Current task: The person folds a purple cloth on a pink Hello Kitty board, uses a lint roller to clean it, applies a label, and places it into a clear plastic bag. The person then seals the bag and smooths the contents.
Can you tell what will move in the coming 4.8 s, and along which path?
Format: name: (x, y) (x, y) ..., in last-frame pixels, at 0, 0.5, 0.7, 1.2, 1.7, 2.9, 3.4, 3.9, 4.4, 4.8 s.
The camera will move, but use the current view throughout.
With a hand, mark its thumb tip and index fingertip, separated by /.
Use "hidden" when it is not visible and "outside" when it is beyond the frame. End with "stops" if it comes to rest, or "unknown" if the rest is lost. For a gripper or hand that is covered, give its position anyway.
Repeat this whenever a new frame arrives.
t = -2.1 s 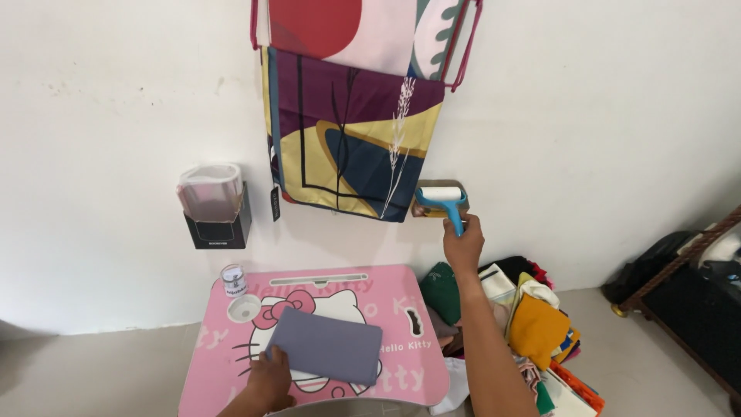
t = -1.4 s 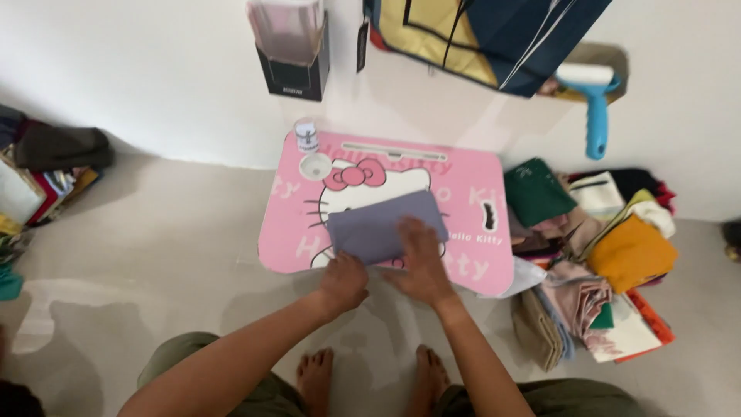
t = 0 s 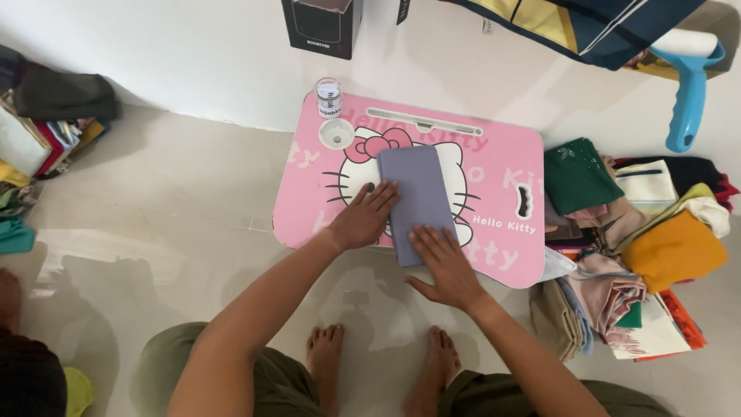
purple cloth: (417, 204) (423, 207) (422, 205) (420, 195) (411, 203) (397, 190) (394, 195) stops
left hand: (385, 220)/(399, 196) (387, 218)/(400, 199) (388, 203)/(400, 188) (384, 195)/(399, 174) (389, 250)/(398, 204) (387, 216)/(379, 223) (386, 205)/(373, 207) (383, 210)/(364, 198) (385, 213)/(371, 201) (388, 214)/(373, 203)
right hand: (408, 279)/(407, 235) (419, 267)/(404, 253) (423, 261)/(408, 246) (425, 251)/(411, 238) (435, 254)/(421, 228) (425, 179)/(427, 180) (420, 180)/(426, 182) (419, 188)/(425, 188) (422, 185)/(428, 179) (421, 186)/(437, 164)

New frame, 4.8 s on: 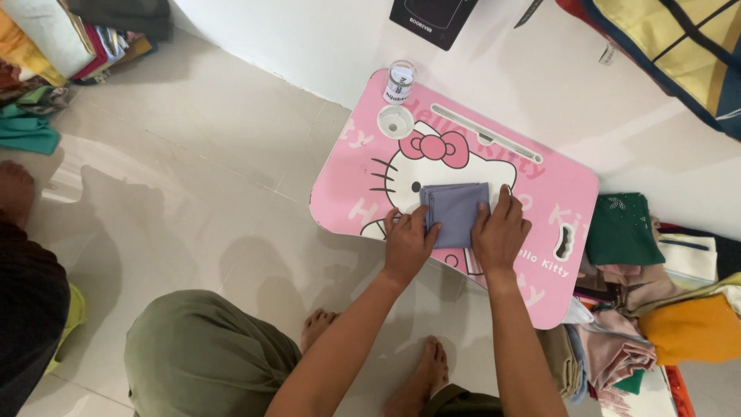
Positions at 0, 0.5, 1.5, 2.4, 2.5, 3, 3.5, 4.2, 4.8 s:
purple cloth: (455, 214) (453, 211) (469, 197) (472, 231) stops
blue lint roller: outside outside outside outside outside (738, 237) (483, 208) (496, 265) (520, 270)
left hand: (439, 225)/(427, 209) (448, 200)/(432, 183) (445, 205)/(429, 208) (444, 230)/(447, 218) (447, 227)/(449, 216) (448, 230)/(449, 210) (448, 238)/(442, 207) (431, 232)/(434, 213) (452, 278)/(452, 251)
right hand: (481, 205)/(505, 187) (449, 215)/(474, 190) (453, 216)/(481, 175) outside outside (708, 274)/outside (482, 231)/(493, 212) (512, 293)/(508, 269) (530, 307)/(541, 286)

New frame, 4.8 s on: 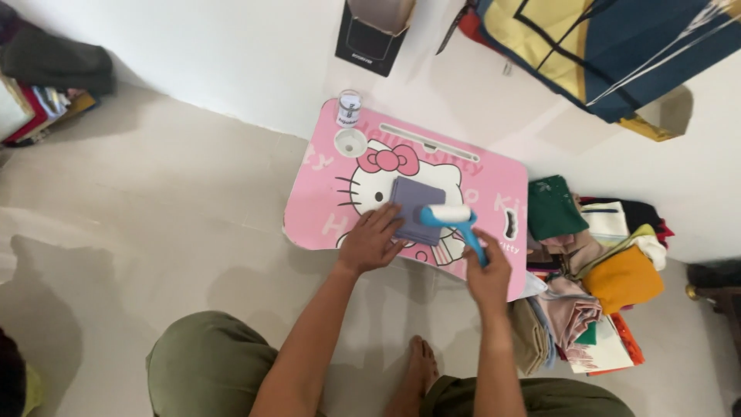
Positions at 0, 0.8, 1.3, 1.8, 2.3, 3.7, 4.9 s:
purple cloth: (416, 211) (416, 211) (416, 211) (416, 211) (416, 211) (408, 233) (426, 206)
blue lint roller: (460, 225) (456, 226) (403, 214) (416, 186) (531, 203) (730, 145) (730, 145)
left hand: (407, 243)/(403, 221) (373, 208)/(383, 207) (362, 203)/(362, 188) (380, 222)/(383, 198) (398, 232)/(397, 224) (396, 218)/(399, 194) (404, 255)/(410, 215)
right hand: (471, 250)/(475, 231) (481, 242)/(477, 222) (422, 227)/(417, 208) (423, 204)/(426, 190) (517, 218)/(520, 214) (428, 220)/(440, 207) (422, 223)/(429, 204)

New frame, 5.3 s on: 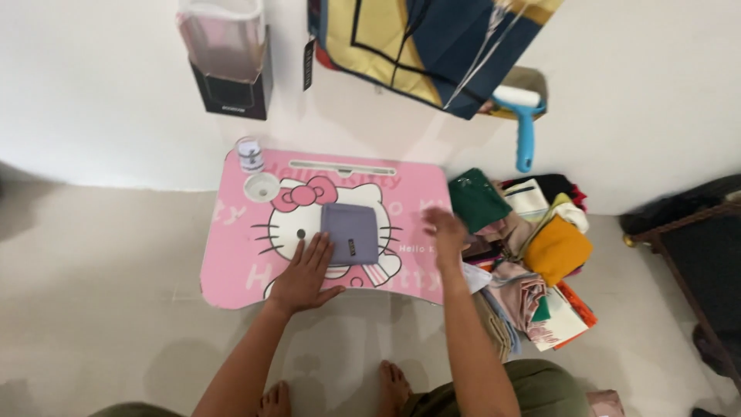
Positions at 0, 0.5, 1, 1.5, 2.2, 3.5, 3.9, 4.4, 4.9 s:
blue lint roller: (523, 118) (527, 119) (350, 263) (331, 241) (335, 242) (377, 228) (346, 222) (350, 221) (336, 241)
left hand: (346, 291)/(333, 245) (345, 278)/(331, 246) (348, 277)/(340, 257) (342, 269)/(341, 259) (304, 241)/(285, 224) (364, 290)/(358, 266) (365, 294)/(357, 268) (335, 286)/(331, 272) (305, 273)/(306, 262)
right hand: (442, 212)/(434, 207) (528, 124)/(546, 115) (386, 269)/(391, 251) (384, 240)/(385, 219) (360, 242)/(358, 229) (386, 239)/(392, 236) (364, 232)/(369, 227) (376, 227)/(378, 215) (355, 248)/(355, 235)

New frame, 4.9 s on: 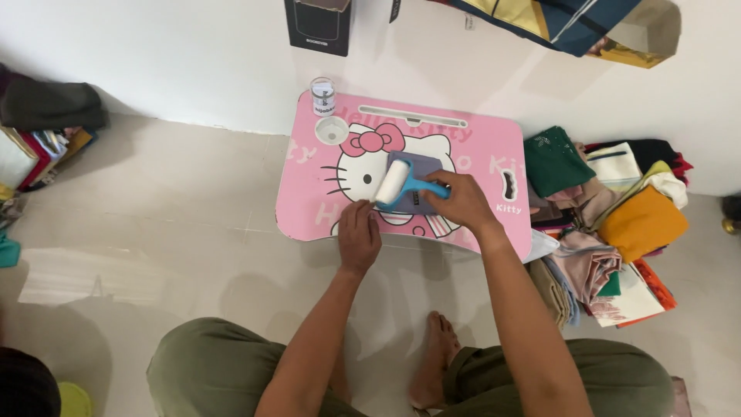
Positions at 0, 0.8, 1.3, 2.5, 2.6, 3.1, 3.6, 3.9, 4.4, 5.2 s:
blue lint roller: (409, 184) (460, 210) (735, 33) (671, 63) stops
left hand: (370, 216)/(373, 205) (397, 217)/(397, 201) (388, 219)/(391, 204) (319, 113)/(320, 113) (308, 104)/(309, 104) (306, 116)/(307, 116) (301, 114)/(304, 120) (300, 112)/(307, 114) (312, 112)/(312, 100) (310, 111)/(310, 95)
right hand: (424, 195)/(424, 181) (466, 221)/(473, 230) (691, 71)/(689, 79) (466, 202)/(459, 199) (463, 220)/(455, 208) (473, 211)/(460, 202) (469, 215)/(458, 205) (468, 216)/(458, 204) (470, 220)/(461, 205) (473, 234)/(461, 209)

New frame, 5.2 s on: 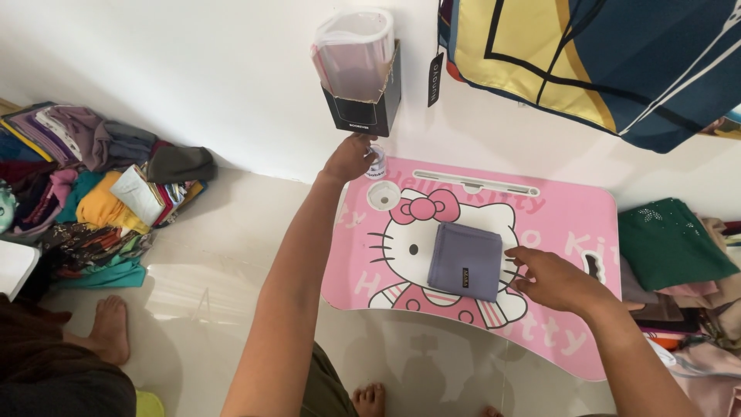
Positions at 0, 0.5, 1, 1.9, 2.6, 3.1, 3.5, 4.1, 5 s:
small white label: hidden hidden hidden hidden hidden (371, 152) (371, 151) (374, 155) (417, 172)
left hand: (373, 154)/(374, 139) (369, 151)/(373, 146) (367, 144)/(370, 140) (368, 151)/(370, 151) (372, 154)/(375, 149) (379, 155)/(372, 146) (379, 154)/(371, 138) (377, 160)/(378, 148) (410, 167)/(402, 168)
right hand: (521, 286)/(512, 257) (521, 287)/(511, 257) (518, 287)/(510, 257) (518, 286)/(510, 255) (517, 286)/(509, 256) (516, 285)/(508, 255) (516, 285)/(509, 255) (517, 285)/(508, 255) (499, 246)/(500, 223)

